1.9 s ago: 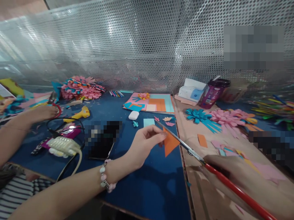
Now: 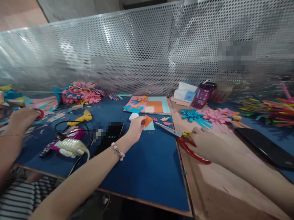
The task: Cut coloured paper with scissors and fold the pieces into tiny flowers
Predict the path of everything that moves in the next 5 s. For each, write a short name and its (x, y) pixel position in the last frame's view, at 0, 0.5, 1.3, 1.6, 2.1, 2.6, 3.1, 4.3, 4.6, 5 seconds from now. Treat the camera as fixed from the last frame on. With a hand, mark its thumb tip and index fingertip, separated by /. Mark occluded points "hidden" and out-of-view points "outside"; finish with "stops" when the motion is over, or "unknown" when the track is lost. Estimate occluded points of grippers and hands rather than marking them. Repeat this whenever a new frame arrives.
small folded orange paper: (148, 121) (147, 120) (148, 121) (153, 123) (153, 121) (153, 122) (153, 121) (153, 117) stops
left hand: (146, 117)/(146, 118) (146, 116)/(145, 118) (146, 117)/(146, 119) (151, 119)/(152, 120) (150, 117)/(151, 118) (152, 121)/(153, 120) (152, 122)/(153, 119) (149, 118)/(151, 116) (154, 120)/(154, 118) (154, 120)/(152, 116)
right hand: (186, 141)/(189, 143) (162, 143)/(150, 136) (209, 179)/(197, 173) (180, 138)/(175, 128) (154, 121)/(154, 125) (158, 119)/(158, 122) (157, 121)/(158, 121) (157, 119)/(155, 117) (158, 119)/(156, 118) (157, 118)/(158, 119)

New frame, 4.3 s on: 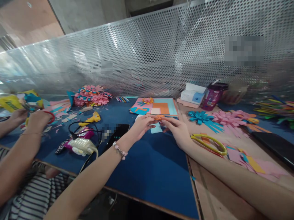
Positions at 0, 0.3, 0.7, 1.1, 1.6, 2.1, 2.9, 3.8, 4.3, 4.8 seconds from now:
small folded orange paper: (159, 119) (160, 118) (161, 119) (161, 119) (159, 121) (160, 122) (159, 122) (161, 123) stops
left hand: (155, 120)/(157, 118) (160, 122)/(160, 120) (160, 122)/(159, 118) (161, 122)/(161, 118) (161, 122)/(160, 119) (160, 122)/(160, 119) stops
right hand: (164, 121)/(161, 119) (164, 121)/(163, 120) (164, 120)/(165, 121) (164, 120)/(163, 117) (164, 120)/(163, 121) (164, 120)/(164, 121) (163, 120)/(164, 122) (160, 123)/(163, 128) stops

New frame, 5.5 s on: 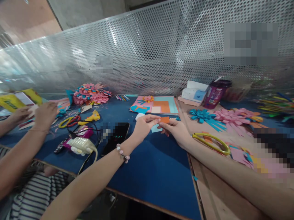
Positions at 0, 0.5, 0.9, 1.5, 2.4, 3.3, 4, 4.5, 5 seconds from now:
small folded orange paper: (164, 121) (164, 121) (164, 121) (164, 121) (162, 123) (159, 122) (157, 119) (163, 122) (160, 122)
right hand: (160, 123)/(160, 125) (160, 123)/(160, 124) (160, 124)/(159, 126) (159, 124)/(160, 129) (165, 117)/(164, 121) (162, 123)/(163, 121) (162, 124)/(160, 121) (166, 118)/(164, 117) (166, 122)/(162, 114)

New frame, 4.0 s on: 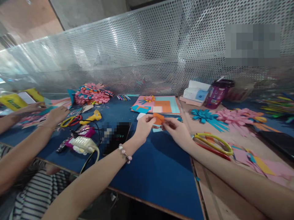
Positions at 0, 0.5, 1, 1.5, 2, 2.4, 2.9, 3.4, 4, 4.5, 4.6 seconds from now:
small folded orange paper: (158, 119) (165, 122) (162, 122) (162, 118) (164, 117) (163, 118) (162, 120) (162, 121) (162, 122) (164, 121) (164, 121)
left hand: (157, 118)/(158, 117) (162, 123)/(161, 120) (161, 121)/(161, 121) (159, 118)/(158, 115) (162, 119)/(161, 119) (162, 120)/(161, 113) stops
right hand: (163, 124)/(161, 121) (168, 118)/(166, 116) (168, 122)/(164, 114) (165, 122)/(163, 120) (165, 120)/(164, 120) (166, 120)/(169, 113) (166, 119)/(166, 119) (166, 119)/(166, 120) (166, 119)/(165, 120) (163, 121)/(164, 124) (161, 123)/(164, 127)

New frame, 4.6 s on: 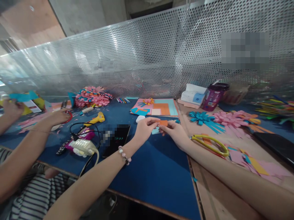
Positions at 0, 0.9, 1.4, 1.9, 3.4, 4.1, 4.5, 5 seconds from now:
left hand: (158, 123)/(160, 120) (158, 122)/(159, 120) (160, 122)/(157, 115) (159, 123)/(156, 115) (160, 120)/(158, 121) (160, 121)/(160, 122) stops
right hand: (159, 125)/(162, 129) (160, 125)/(159, 131) (162, 123)/(162, 129) (162, 123)/(162, 128) (164, 122)/(162, 123) (161, 124)/(159, 122) (165, 122)/(162, 122) (163, 124)/(163, 123)

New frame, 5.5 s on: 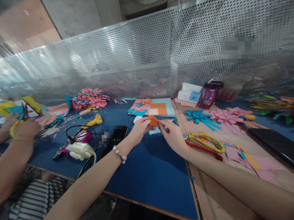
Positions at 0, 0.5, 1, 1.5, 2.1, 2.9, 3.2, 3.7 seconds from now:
small folded orange paper: (153, 122) (154, 123) (155, 121) (156, 122) (157, 123) (157, 122) (158, 122) (160, 122)
left hand: (153, 120)/(155, 120) (156, 123)/(157, 118) (158, 125)/(155, 119) (158, 126)/(159, 122) stops
right hand: (160, 125)/(155, 122) (160, 126)/(157, 124) (160, 124)/(160, 123) (161, 123)/(160, 125) (161, 123)/(161, 126) (161, 123)/(161, 126) (162, 124)/(161, 126) (162, 122)/(164, 131)

